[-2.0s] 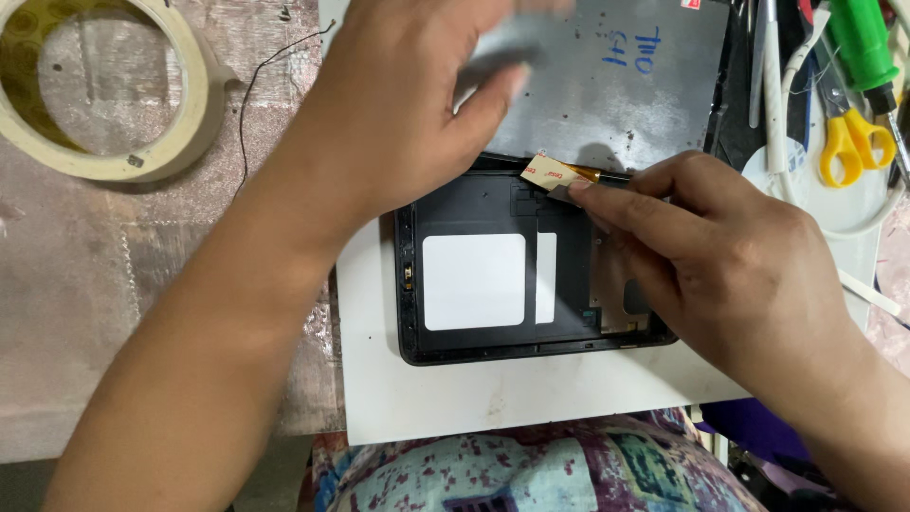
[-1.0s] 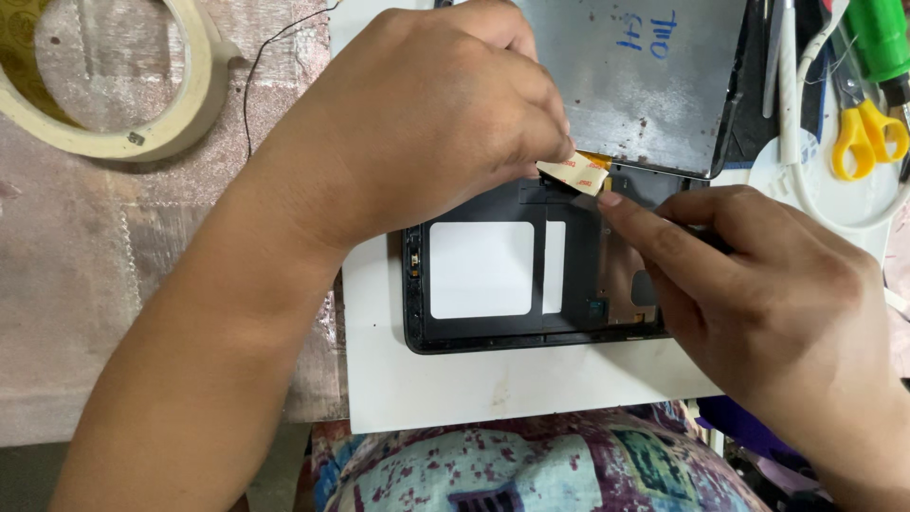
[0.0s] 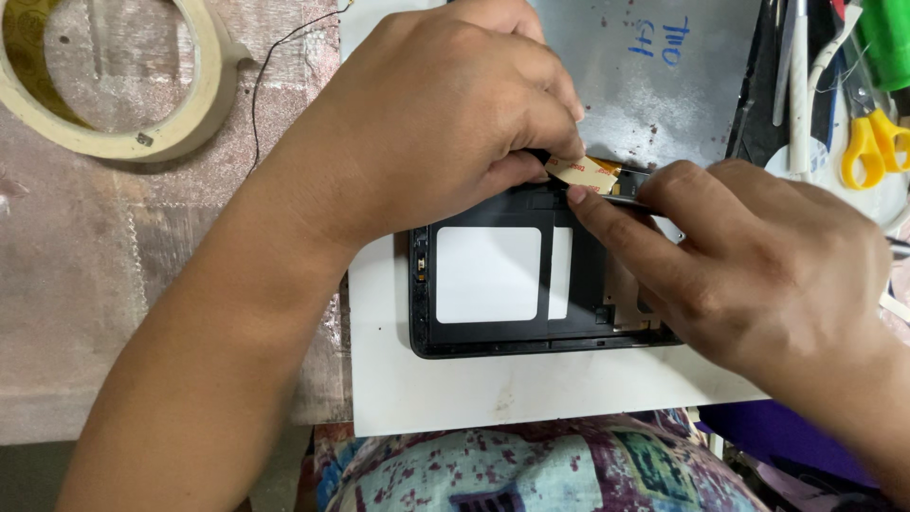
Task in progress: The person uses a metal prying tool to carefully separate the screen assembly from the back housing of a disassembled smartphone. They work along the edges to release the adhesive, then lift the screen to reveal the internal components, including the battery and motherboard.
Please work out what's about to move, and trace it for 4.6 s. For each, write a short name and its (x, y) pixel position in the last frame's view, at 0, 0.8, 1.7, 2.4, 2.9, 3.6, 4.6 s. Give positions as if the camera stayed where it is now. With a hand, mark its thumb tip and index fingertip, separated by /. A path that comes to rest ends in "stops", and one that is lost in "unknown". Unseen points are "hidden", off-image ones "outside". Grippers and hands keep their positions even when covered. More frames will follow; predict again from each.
silver utility knife: (725, 220) (764, 171) (737, 196) (729, 143) (730, 163) (743, 209) hidden
black device back housing: (556, 259) (555, 275) (556, 284) stops
left hand: (557, 176)/(566, 152) (477, 350)/(451, 156) (499, 405)/(419, 203) (499, 405)/(419, 204) (496, 409)/(414, 203) (497, 407)/(413, 199) (503, 404)/(425, 202)
right hand: (634, 235)/(587, 197) (604, 225)/(587, 199) (621, 263)/(590, 221) (630, 239)/(583, 227) (603, 256)/(580, 241) (627, 262)/(600, 217) (606, 298)/(603, 249)

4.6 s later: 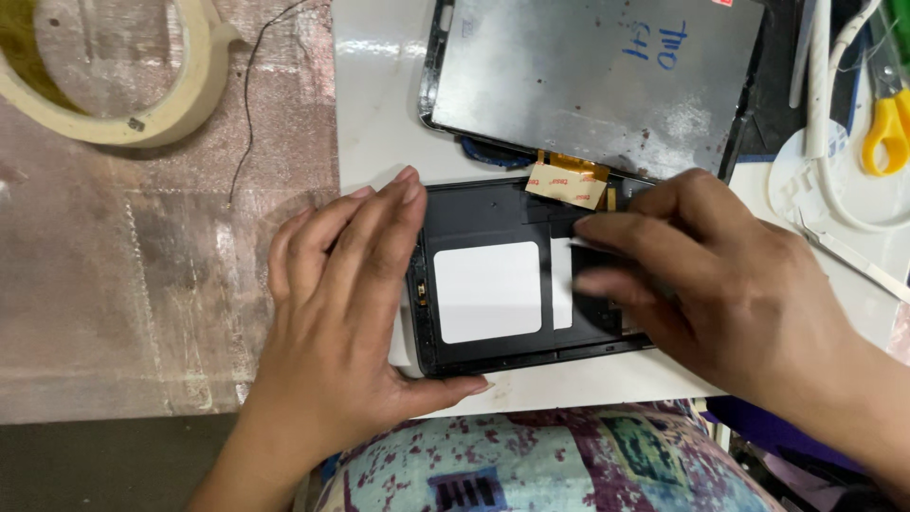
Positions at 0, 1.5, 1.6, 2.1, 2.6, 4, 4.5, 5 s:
silver utility knife: hidden (681, 348) (681, 348) (677, 347) (675, 356) (692, 388) (670, 379) (685, 389)
black device back housing: (555, 273) (543, 272) (541, 271) (541, 278) (539, 282) (537, 276) (540, 268) (541, 267)
left hand: (496, 396)/(411, 196) (519, 373)/(550, 307) (520, 375)/(545, 308) (525, 384)/(536, 303) (532, 387)/(532, 310) (518, 376)/(535, 311) (528, 370)/(544, 297) (536, 369)/(544, 290)
right hand: (601, 289)/(597, 239) (579, 387)/(609, 308) (580, 389)/(609, 310) (589, 391)/(613, 325) (589, 394)/(615, 337) (638, 405)/(624, 337) (635, 410)/(582, 354) (610, 418)/(573, 351)

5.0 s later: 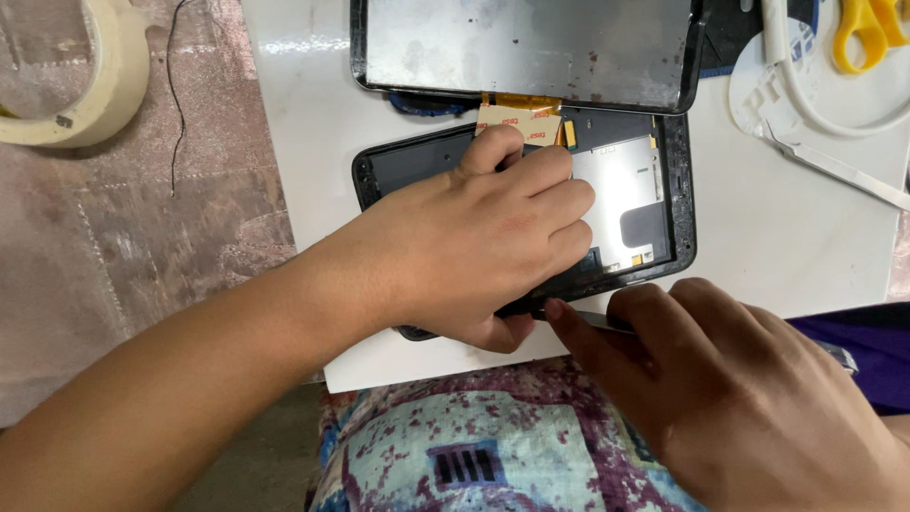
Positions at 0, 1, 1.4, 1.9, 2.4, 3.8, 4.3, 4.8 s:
silver utility knife: (690, 337) (674, 345) (628, 363) (637, 356) (642, 357) (642, 352) (665, 357) (647, 356)
black device back housing: (526, 220) (529, 219) (518, 224) (518, 223) (523, 214) (533, 197) stops
left hand: (529, 329)/(531, 245) (524, 327)/(542, 243) (524, 348)/(543, 256) (513, 337)/(544, 251) (504, 322)/(540, 257) (476, 262)/(505, 173) (476, 264)/(507, 180) (470, 265)/(506, 182)
right hand: (610, 374)/(566, 307) (608, 384)/(549, 319) (595, 386)/(555, 324) (591, 378)/(554, 315) (595, 377)/(553, 316) (594, 373)/(552, 308) (613, 375)/(574, 312) (615, 376)/(573, 312)

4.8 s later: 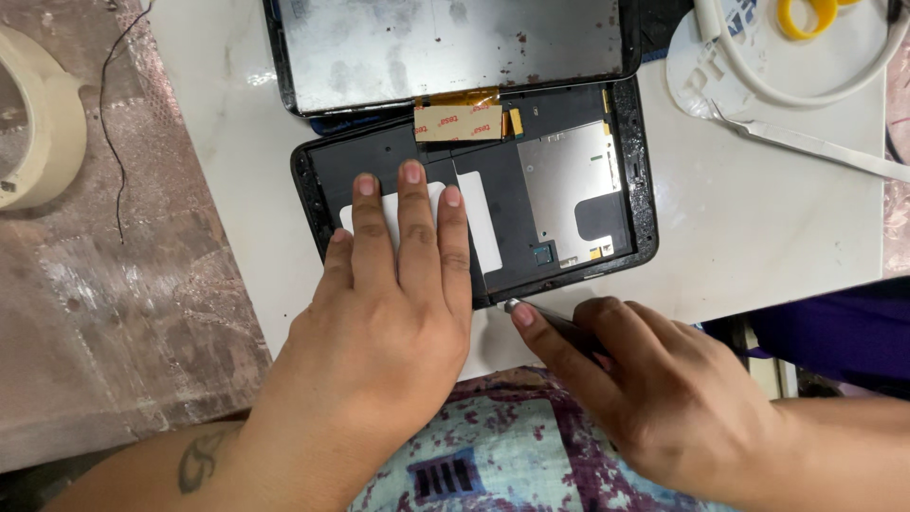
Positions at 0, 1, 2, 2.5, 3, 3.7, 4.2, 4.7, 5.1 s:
silver utility knife: (611, 348) (613, 332) (779, 256) (757, 292) (762, 287) (879, 265) (840, 287) (851, 287) (854, 288)
left hand: (418, 274)/(439, 191) (485, 304)/(430, 167) (485, 301)/(435, 163) (486, 307)/(436, 165) (486, 294)/(436, 165) (484, 294)/(434, 165) (482, 296)/(432, 166) (487, 302)/(435, 174) (485, 305)/(436, 174)
right hand: (587, 373)/(530, 311) (587, 357)/(529, 301) (734, 276)/(662, 234) (718, 318)/(622, 262) (716, 319)/(617, 256) (830, 313)/(830, 243) (739, 310)/(693, 255) (731, 305)/(683, 261) (727, 312)/(682, 263)

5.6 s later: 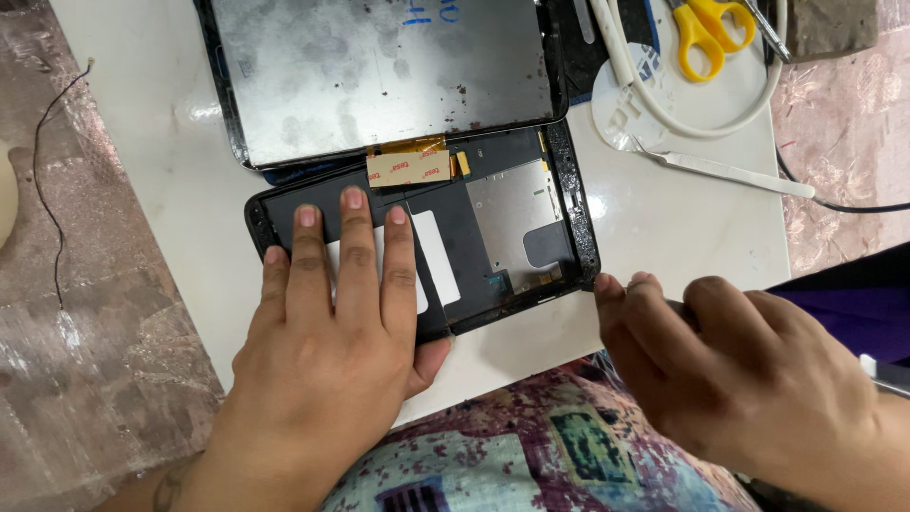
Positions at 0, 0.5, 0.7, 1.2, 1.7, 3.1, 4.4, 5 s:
silver utility knife: (754, 331) (714, 334) (714, 338) (768, 286) (765, 282) (703, 354) (725, 336) (732, 357)
left hand: (444, 336)/(386, 219) (447, 337)/(386, 215) (448, 341)/(385, 213) (449, 343)/(390, 215) (454, 344)/(394, 215) (470, 344)/(382, 199) (531, 262)/(547, 168) (543, 281)/(555, 169)
right hand: (651, 327)/(614, 285) (623, 306)/(614, 283) (617, 311)/(612, 286) (661, 291)/(631, 274) (639, 307)/(613, 279) (613, 304)/(601, 278) (624, 323)/(603, 283) (619, 306)/(609, 287)

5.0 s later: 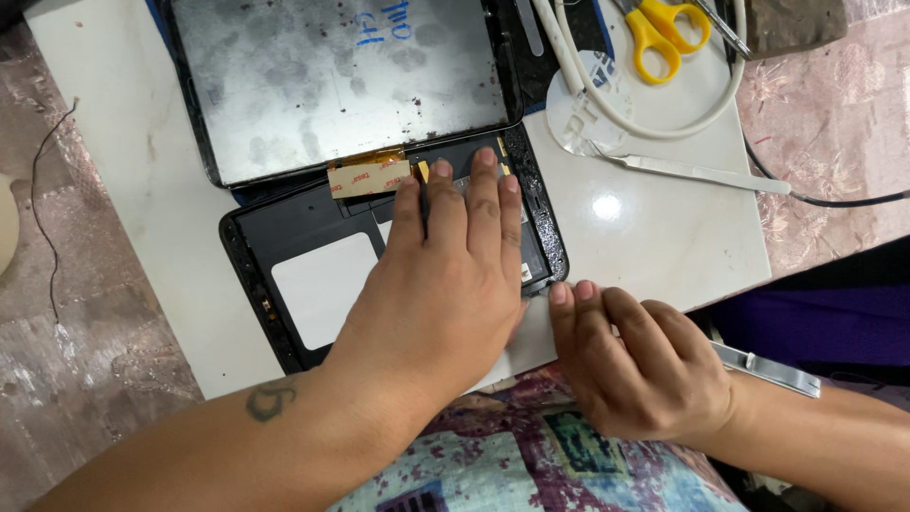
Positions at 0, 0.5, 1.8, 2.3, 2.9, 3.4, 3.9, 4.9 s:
silver utility knife: (682, 341) (688, 335) (672, 327) (679, 330) (680, 329) (679, 330) (683, 331) (685, 306)
metal tweezers: (694, 172) (694, 172) (787, 137) (422, 408) (416, 366) (409, 322) (466, 433) (455, 418)
left hand: (502, 280)/(499, 175) (439, 336)/(482, 182) (636, 189)/(654, 160) (479, 373)/(493, 339) (469, 332)/(469, 320) (461, 311)/(456, 292) (486, 413)/(492, 386) (472, 393)/(466, 397)
right hand: (576, 300)/(561, 281) (583, 300)/(560, 273) (571, 320)/(571, 308) (578, 283)/(553, 262) (574, 285)/(549, 263) (574, 287)/(550, 263) (574, 290)/(549, 265) (588, 323)/(554, 268)

